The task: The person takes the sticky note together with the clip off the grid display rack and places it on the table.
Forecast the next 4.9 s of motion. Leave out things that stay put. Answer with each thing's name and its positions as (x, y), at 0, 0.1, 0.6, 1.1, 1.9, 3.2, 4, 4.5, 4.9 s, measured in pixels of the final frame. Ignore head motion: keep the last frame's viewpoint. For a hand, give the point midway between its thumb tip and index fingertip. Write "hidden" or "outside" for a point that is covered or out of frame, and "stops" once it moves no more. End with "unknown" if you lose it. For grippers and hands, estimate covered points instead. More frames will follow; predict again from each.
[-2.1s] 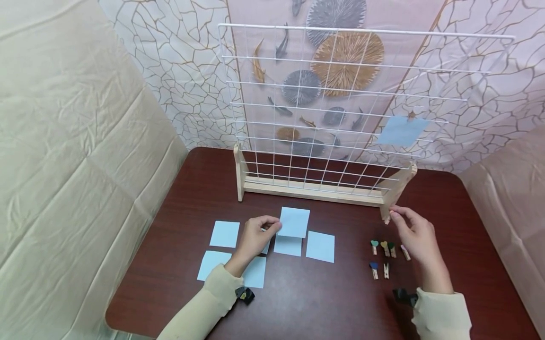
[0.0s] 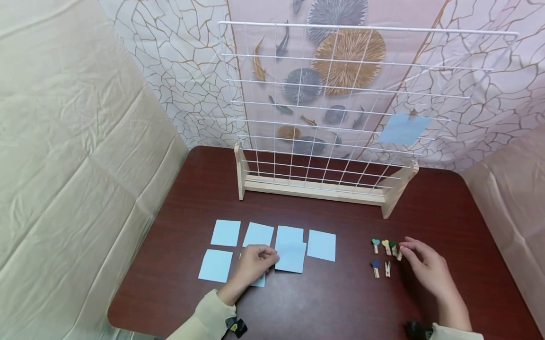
light blue sticky note: (290, 257) (290, 258) (292, 266) (291, 269) stops
wooden clip with orange heart: (399, 253) (400, 255) (400, 262) (401, 264) (396, 266) stops
left hand: (284, 255) (284, 256) (286, 262) (284, 261) (285, 268) (285, 268) (289, 250) (292, 232) (296, 222)
right hand: (403, 244) (404, 246) (403, 253) (404, 256) (401, 257) (400, 258) (406, 241) (403, 223) (402, 213)

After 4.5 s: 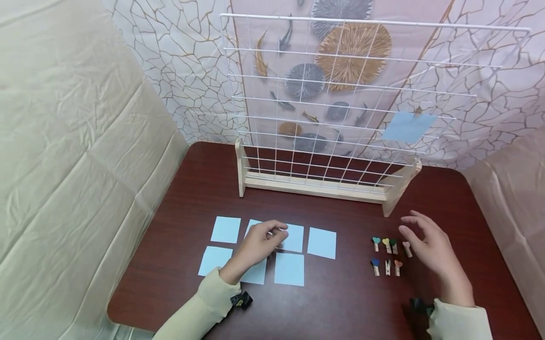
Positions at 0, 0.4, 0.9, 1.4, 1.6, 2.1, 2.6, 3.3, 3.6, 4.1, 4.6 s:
left hand: (293, 230) (297, 220) (304, 209) (313, 203) (316, 200) (324, 188) (335, 177) (351, 170) (355, 164) (361, 155) (370, 150)
right hand: (404, 222) (404, 212) (405, 199) (404, 188) (406, 185) (408, 175) (424, 156) (431, 144) (433, 137) (437, 129) (440, 121)

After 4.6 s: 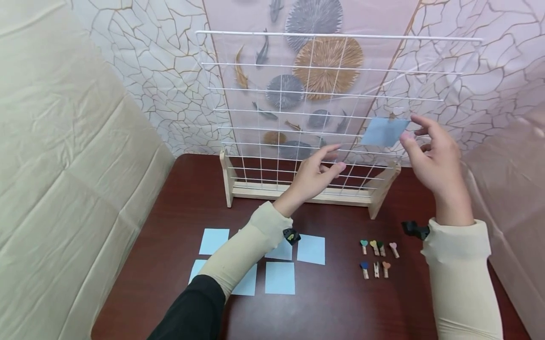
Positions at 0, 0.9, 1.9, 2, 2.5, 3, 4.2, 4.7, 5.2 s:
left hand: (348, 155) (363, 140) (369, 131) (370, 131) (373, 130) (373, 132) (372, 134) (370, 135) (365, 140)
right hand: (411, 126) (401, 110) (399, 104) (399, 103) (399, 102) (398, 104) (401, 106) (404, 108) (409, 112)

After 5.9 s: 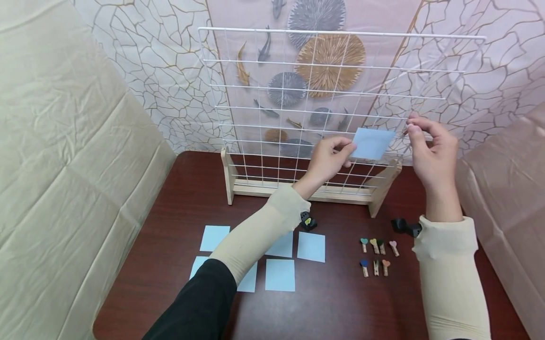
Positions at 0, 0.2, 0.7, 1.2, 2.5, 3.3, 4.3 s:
light blue sticky note: (372, 144) (370, 147) (356, 155) (351, 169) (327, 212) (320, 242) (319, 276)
wooden clip with white heart: (405, 131) (407, 136) (407, 147) (408, 158) (400, 213) (397, 235) (397, 264)
left hand: (360, 145) (357, 148) (345, 157) (339, 169) (321, 208) (316, 239) (316, 269)
right hand: (414, 124) (416, 127) (415, 138) (415, 151) (406, 206) (403, 227) (402, 253)

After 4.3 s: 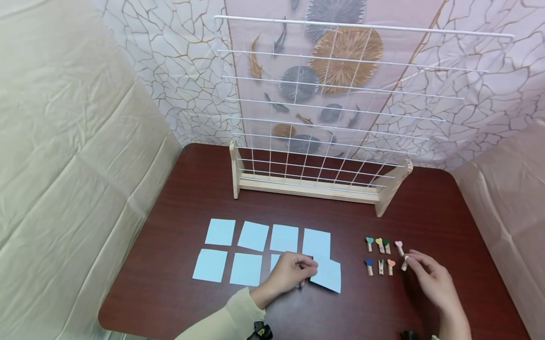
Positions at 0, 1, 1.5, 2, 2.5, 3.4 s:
left hand: (323, 267) (320, 275) (321, 275) (322, 277) (322, 282) (315, 286)

